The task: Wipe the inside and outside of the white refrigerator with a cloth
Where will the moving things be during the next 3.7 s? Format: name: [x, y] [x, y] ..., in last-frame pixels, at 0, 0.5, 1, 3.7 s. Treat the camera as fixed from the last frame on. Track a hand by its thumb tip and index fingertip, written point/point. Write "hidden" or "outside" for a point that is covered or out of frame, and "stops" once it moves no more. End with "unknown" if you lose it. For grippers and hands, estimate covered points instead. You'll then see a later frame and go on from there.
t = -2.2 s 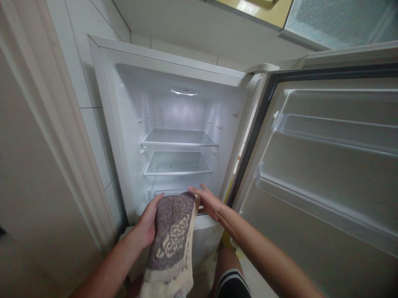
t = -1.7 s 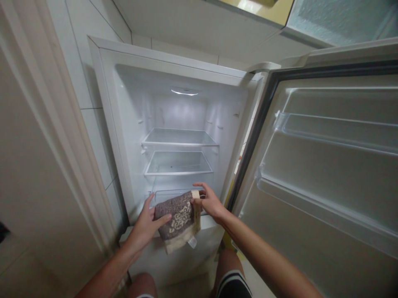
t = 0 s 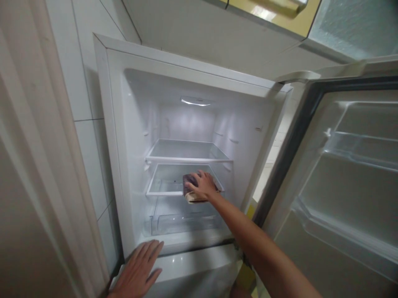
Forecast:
purple and beige patterned cloth: [197, 187] [200, 172] [168, 176] [171, 166]
left hand: [159, 265]/[163, 245] [156, 257]/[165, 243] [150, 261]/[164, 243] [149, 253]/[163, 245]
right hand: [186, 186]/[190, 178] [186, 166]/[189, 165] [152, 173]/[156, 170] [158, 164]/[160, 165]

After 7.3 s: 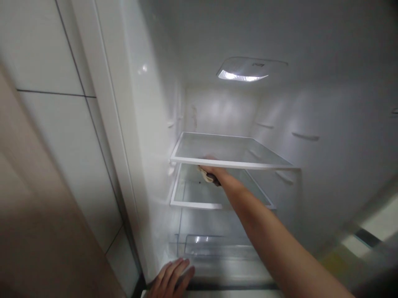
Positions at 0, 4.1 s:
purple and beige patterned cloth: [210, 173] [301, 206]
right hand: [197, 166]/[202, 173] [278, 189]/[272, 182]

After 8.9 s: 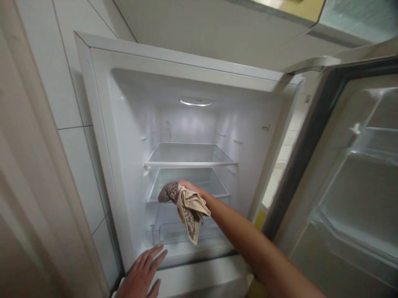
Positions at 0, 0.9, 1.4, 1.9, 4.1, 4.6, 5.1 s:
purple and beige patterned cloth: [185, 205] [207, 181] [175, 188] [191, 175] [210, 182] [205, 161] [171, 160]
right hand: [175, 193]/[176, 196] [194, 175]/[201, 171] [164, 193]/[165, 181] [178, 172]/[185, 170] [203, 177]/[205, 174] [201, 155]/[206, 155] [166, 165]/[163, 160]

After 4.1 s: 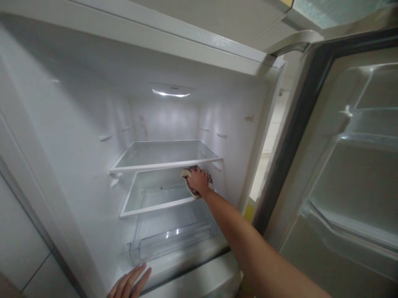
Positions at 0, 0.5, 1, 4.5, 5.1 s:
purple and beige patterned cloth: [196, 180] [189, 158] [151, 161] outside [172, 159]
right hand: [188, 176]/[190, 173] [185, 152]/[190, 152] [144, 168]/[140, 162] outside/[249, 273] [159, 162]/[163, 151]

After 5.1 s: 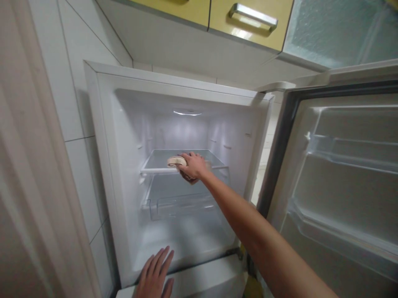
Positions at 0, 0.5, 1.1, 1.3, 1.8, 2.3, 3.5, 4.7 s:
purple and beige patterned cloth: [185, 166] [106, 103] [125, 234] [134, 267] [202, 261] [191, 265] [185, 292] [103, 71]
left hand: [165, 274]/[173, 253] [163, 280]/[171, 258] [126, 294]/[126, 285] outside [131, 275]/[121, 268] [132, 270]/[117, 268] unknown
right hand: [175, 167]/[179, 158] [92, 114]/[99, 85] [103, 258]/[102, 256] [109, 296]/[112, 295] [198, 286]/[194, 266] [182, 291]/[181, 270] [193, 272]/[182, 265] [196, 281]/[196, 255]

